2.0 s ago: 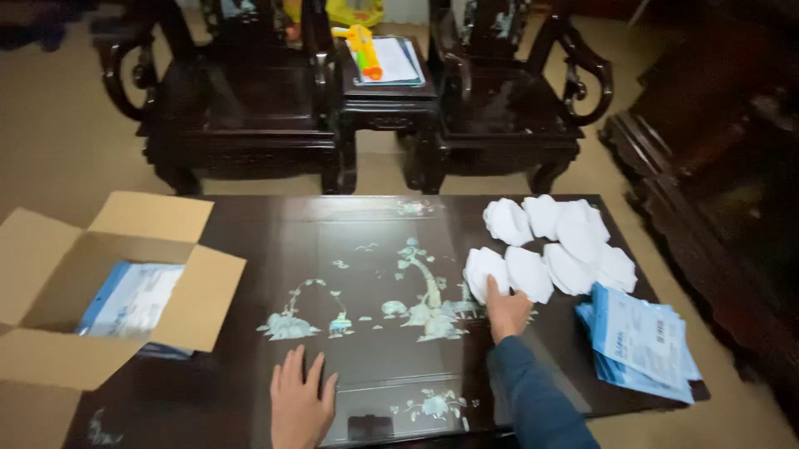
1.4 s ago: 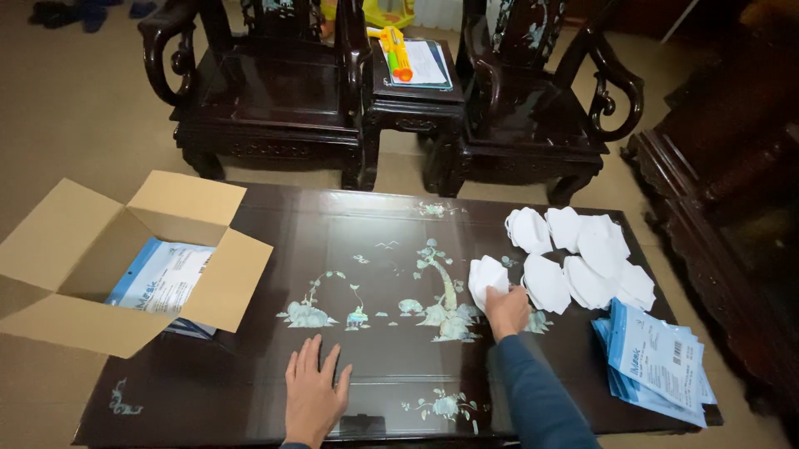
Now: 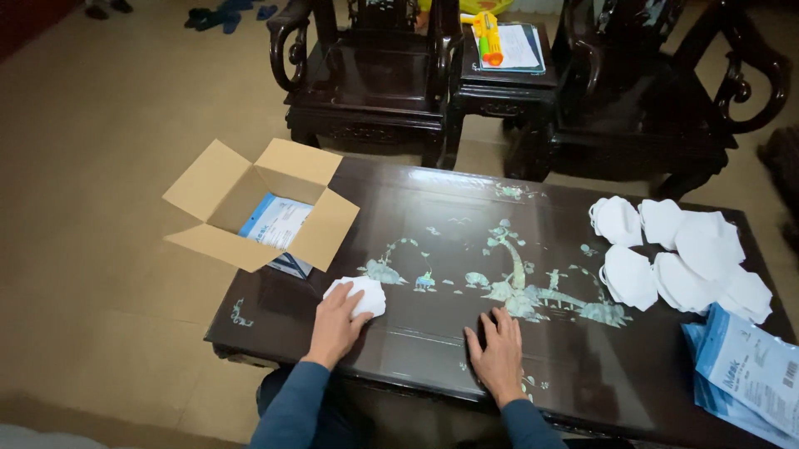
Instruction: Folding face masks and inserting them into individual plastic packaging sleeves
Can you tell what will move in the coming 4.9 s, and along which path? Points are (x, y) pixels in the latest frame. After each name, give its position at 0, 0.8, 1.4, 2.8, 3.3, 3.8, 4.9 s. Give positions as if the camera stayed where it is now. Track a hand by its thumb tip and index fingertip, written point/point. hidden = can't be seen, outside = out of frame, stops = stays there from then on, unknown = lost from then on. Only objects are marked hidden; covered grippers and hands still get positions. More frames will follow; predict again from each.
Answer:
white face mask: hidden (341, 291) (457, 315) (453, 341) (442, 331) (423, 312) (421, 313)
blue and clear plastic mask sleeve: (753, 368) (753, 368) (753, 368) (753, 368) (753, 368) (753, 368) (649, 289)
left hand: (371, 313)/(360, 293) (345, 293)/(348, 287) (447, 313)/(428, 294) (441, 328)/(445, 329) (447, 330)/(441, 307) (427, 313)/(416, 292) (424, 313)/(420, 302)
right hand: (469, 332)/(482, 317) (468, 332)/(482, 317) (475, 315)/(479, 311) (469, 333)/(467, 325) (477, 330)/(467, 318) (584, 324)/(607, 316) (629, 340)/(630, 329)

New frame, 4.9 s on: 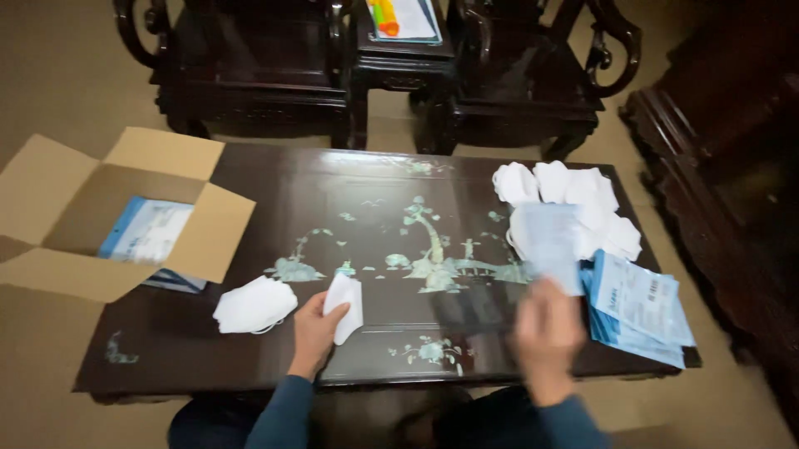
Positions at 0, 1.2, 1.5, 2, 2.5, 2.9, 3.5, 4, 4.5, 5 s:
white face mask: (343, 307) (338, 305) (347, 307) (376, 316) hidden hidden hidden hidden hidden hidden
white face mask: hidden hidden hidden hidden hidden hidden hidden hidden (262, 302) (374, 299)
blue and clear plastic mask sleeve: (549, 249) (420, 293) (422, 292) (422, 298) (394, 309) (399, 320) (426, 313) (449, 316) (477, 317) (474, 315)
left hand: (346, 306)/(341, 295) (336, 302)/(336, 302) (347, 304)/(342, 306) (376, 313)/(366, 327) (384, 301)/(399, 307) (392, 314)/(392, 302) (384, 316)/(379, 314) (282, 309)/(268, 293) (257, 307)/(264, 291) (351, 284)/(343, 277)
right hand: (538, 300)/(538, 289) (400, 319)/(406, 300) (412, 317)/(407, 315) (396, 316)/(408, 329) (378, 336)/(383, 339) (428, 313)/(430, 301) (450, 318)/(454, 304) (420, 326)/(429, 301) (444, 322)/(459, 292) (384, 300)/(385, 297)

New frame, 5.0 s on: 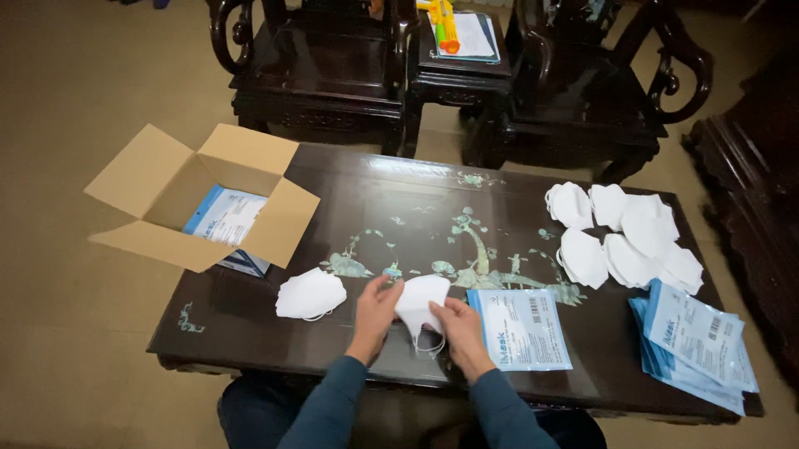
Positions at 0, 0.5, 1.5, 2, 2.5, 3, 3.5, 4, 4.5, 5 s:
white face mask: (421, 302) (419, 298) (420, 316) (428, 318) (410, 313) (445, 321) (443, 326) (436, 319) hidden hidden
blue and clear plastic mask sleeve: (519, 329) (519, 329) (519, 329) (519, 329) (518, 329) (490, 323) (480, 322) (470, 318) (468, 332) (446, 330)
left hand: (401, 284)/(392, 277) (426, 322)/(421, 304) (406, 311)/(408, 314) (420, 314)/(393, 290) (404, 302)/(410, 305) (441, 313)/(448, 315) (440, 322)/(427, 342) (439, 327)/(435, 337) (436, 325)/(443, 327) (439, 336)/(442, 334)
right hand: (430, 304)/(431, 301) (436, 301)/(442, 306) (442, 302)/(448, 286) (433, 311)/(427, 304) (479, 336)/(508, 318) (473, 341)/(474, 326) (461, 331)/(465, 337) (449, 332)/(451, 341) (440, 341)/(441, 340) (442, 346)/(445, 343)

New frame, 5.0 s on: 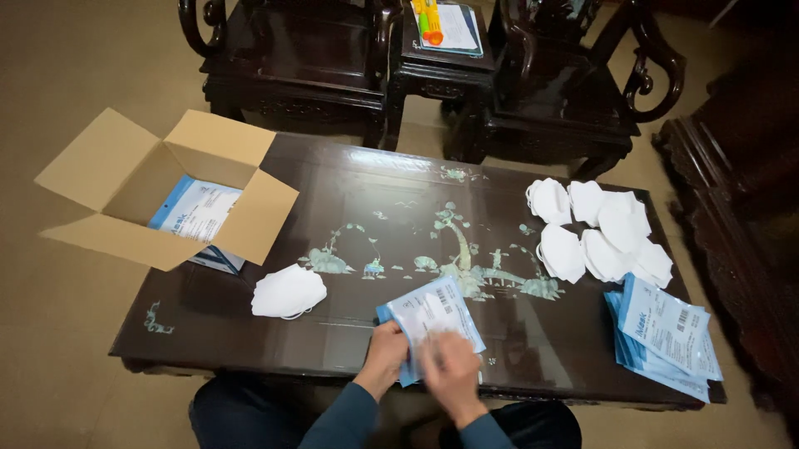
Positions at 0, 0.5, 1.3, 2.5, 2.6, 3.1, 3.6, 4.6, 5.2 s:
white face mask: hidden hidden hidden hidden hidden (286, 290) (353, 303) (409, 300) (414, 332)
blue and clear plastic mask sleeve: (431, 328) (433, 335) (426, 329) (480, 320) (490, 322) (508, 324) stops
left hand: (422, 332)/(426, 330) (416, 328)/(422, 314) (411, 322)/(416, 322) (344, 294)/(343, 279) (319, 292)/(304, 273) (297, 298)/(292, 286) (342, 286)/(349, 280) (398, 321)/(397, 307) (410, 313)/(411, 317)
right hand: (426, 344)/(429, 341) (464, 321)/(473, 311) (451, 324)/(450, 316) (448, 325)/(460, 302) (457, 327)/(469, 307) (425, 337)/(437, 307) (417, 313)/(422, 284) (414, 322)/(415, 303) (419, 310)/(417, 315)

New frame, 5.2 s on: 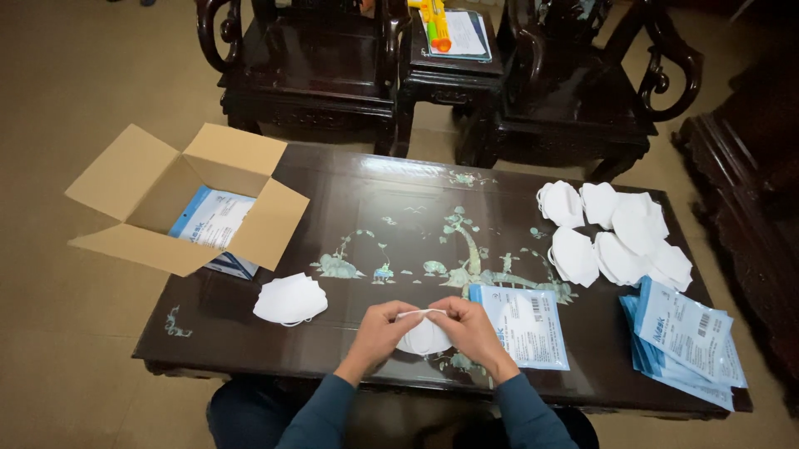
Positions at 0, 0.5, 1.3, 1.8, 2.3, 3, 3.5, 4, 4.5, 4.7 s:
white face mask: (423, 334) (426, 308) (402, 326) (426, 335) (425, 337) (436, 331) (427, 329) (422, 330) (423, 329) (431, 329)
blue and clear plastic mask sleeve: (519, 327) (519, 327) (518, 325) (519, 325) (519, 324) (478, 326) stops
left hand: (419, 316)/(421, 320) (415, 317)/(419, 304) (394, 311)/(402, 310) (420, 320)/(427, 324) (418, 322)/(426, 324) (430, 320)/(435, 321) (415, 320)/(420, 328) (417, 321)/(425, 321) (418, 316)/(426, 318) (427, 317)/(433, 318)
right hand: (428, 313)/(427, 317) (426, 306)/(415, 311) (479, 328)/(499, 317) (482, 343)/(497, 321) (491, 334)/(501, 315) (468, 342)/(461, 336) (469, 331)/(469, 333) (438, 336)/(437, 317) (448, 349)/(463, 326) (456, 357)/(464, 334)

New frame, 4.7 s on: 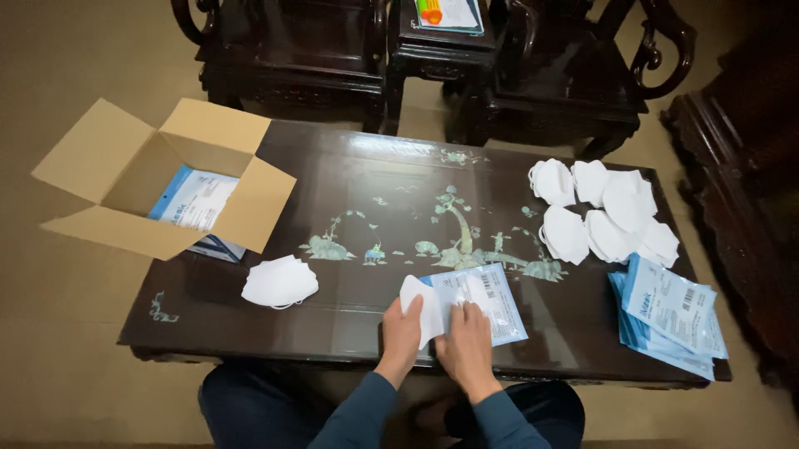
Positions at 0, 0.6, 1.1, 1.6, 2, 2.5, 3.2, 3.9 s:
white face mask: (422, 309) (407, 316) (414, 316) (424, 316) (435, 320) (429, 318) hidden hidden
blue and clear plastic mask sleeve: (473, 308) (474, 308) (473, 310) (474, 308) (477, 305) (465, 310) (444, 317) (436, 314)
left hand: (418, 298)/(424, 298) (408, 302)/(412, 300) (416, 302)/(416, 301) (423, 308)/(424, 312) (437, 314)/(432, 317) (432, 310)/(430, 319) (440, 311)/(446, 305) (423, 305)/(424, 302)
right hand: (446, 336)/(454, 314) (447, 331)/(452, 314) (444, 322)/(455, 301) (447, 329)/(456, 309) (466, 314)/(468, 307) (448, 327)/(449, 322) (430, 337)/(433, 340) (460, 325)/(459, 316)

